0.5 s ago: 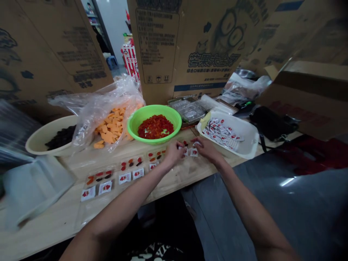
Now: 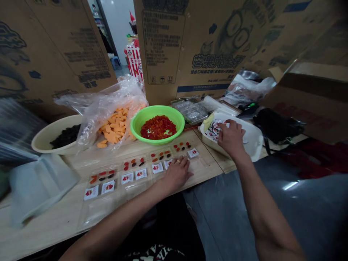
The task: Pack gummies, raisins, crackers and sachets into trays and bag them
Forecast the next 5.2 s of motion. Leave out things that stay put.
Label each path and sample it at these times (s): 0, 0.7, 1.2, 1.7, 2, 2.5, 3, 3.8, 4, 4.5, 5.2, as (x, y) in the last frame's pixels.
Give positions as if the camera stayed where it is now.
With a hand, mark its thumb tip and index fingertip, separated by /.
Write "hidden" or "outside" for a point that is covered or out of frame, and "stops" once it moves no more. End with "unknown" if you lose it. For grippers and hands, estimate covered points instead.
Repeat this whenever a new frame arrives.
handful of orange crackers: hidden hidden hidden hidden (54, 156) outside (54, 220) (65, 217) (60, 216) (42, 222) (42, 222)
handful of orange crackers: hidden hidden hidden hidden (109, 144) (108, 170) (111, 178) (117, 191) (118, 194) (116, 182) (128, 185)
left hand: (191, 170)/(189, 162) (170, 165)/(174, 154) (113, 140)/(111, 137) (97, 138)/(98, 137) (80, 141)/(82, 139) (44, 175)/(41, 172) (88, 224)/(95, 213) (85, 210)/(92, 206) (89, 220)/(97, 206) (115, 184)/(113, 181) (130, 189)/(133, 176)

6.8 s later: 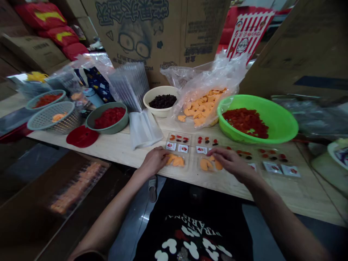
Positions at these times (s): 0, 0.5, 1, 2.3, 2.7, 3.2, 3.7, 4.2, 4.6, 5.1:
handful of orange crackers: hidden hidden hidden hidden hidden hidden (212, 113) (261, 175) (244, 180) (244, 181)
left hand: (169, 156)/(170, 156) (166, 161)/(169, 159) (179, 160)/(182, 155) (199, 162)/(204, 160) (196, 164)/(206, 163) (200, 169)/(207, 158) (190, 117)/(187, 115) (232, 167)/(239, 169) (228, 185)/(241, 186) (210, 145)/(223, 141)
right hand: (211, 153)/(206, 156) (184, 164)/(171, 158) (221, 155)/(218, 152) (227, 171)/(212, 166) (221, 171)/(204, 164) (198, 117)/(194, 111) (207, 108)/(205, 108) (269, 174)/(262, 169) (269, 201)/(248, 185) (255, 152)/(238, 146)

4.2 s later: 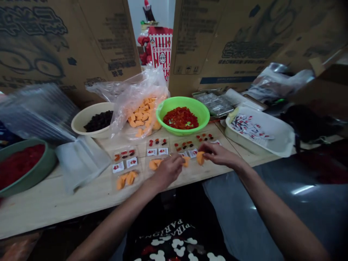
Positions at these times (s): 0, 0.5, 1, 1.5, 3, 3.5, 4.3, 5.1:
handful of orange crackers: (200, 157) (193, 167) stops
handful of orange crackers: hidden hidden hidden (139, 130) (220, 158) stops
left hand: (178, 163)/(182, 162) (182, 179)/(191, 173) (155, 151)/(164, 143) (140, 134)/(139, 131) (215, 159)/(215, 160) (211, 159)/(215, 160) (168, 99)/(179, 94) (141, 177)/(137, 161)
right hand: (202, 155)/(197, 153) (210, 175)/(195, 170) (185, 144)/(175, 143) unknown

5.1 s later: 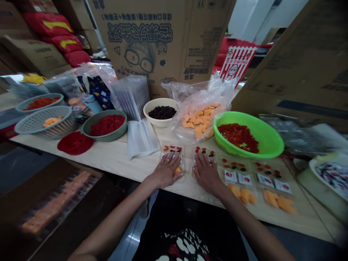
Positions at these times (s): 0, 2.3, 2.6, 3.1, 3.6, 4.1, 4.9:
clear plastic tray lid: hidden hidden hidden outside (339, 132) (259, 134) (206, 183)
stack of clear plastic lids: hidden hidden hidden outside (339, 132) (259, 134) (207, 185)

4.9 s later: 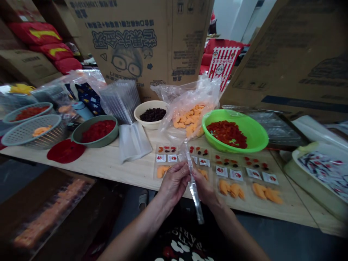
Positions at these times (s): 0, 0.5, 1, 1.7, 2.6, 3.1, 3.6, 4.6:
clear plastic compartment tray: (166, 161) (166, 161) (166, 161) (166, 161) (166, 161) (166, 161) (164, 168) (164, 157)
clear plastic tray lid: (192, 181) (188, 182) (187, 185) (166, 159) (167, 160) (164, 164) (164, 168) (164, 157)
stack of clear plastic lids: (193, 183) (191, 183) (189, 185) hidden (206, 178) (206, 178) (203, 177) (199, 184)
left hand: (190, 166)/(188, 163) (186, 167)/(185, 165) (185, 168)/(184, 171) (160, 162)/(154, 155) (177, 156)/(163, 147) (177, 152)/(165, 140) (176, 176)/(162, 162) (196, 170)/(194, 169)

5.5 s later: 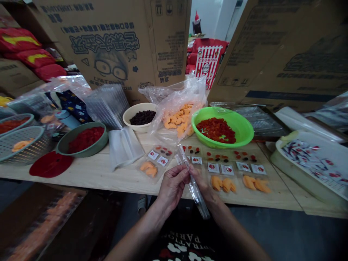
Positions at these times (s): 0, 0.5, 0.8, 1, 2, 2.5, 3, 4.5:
clear plastic tray lid: (191, 181) (193, 167) (193, 163) (205, 161) stops
stack of clear plastic lids: (194, 183) (197, 171) (221, 166) (224, 182) (230, 188) (226, 186) (221, 182) (235, 169)
left hand: (189, 170)/(188, 169) (195, 161)/(191, 158) (186, 158)/(183, 146) (209, 163)/(209, 162) (228, 172)/(224, 170) (223, 171)/(220, 167) (221, 169)/(217, 170) (184, 165)/(185, 158)

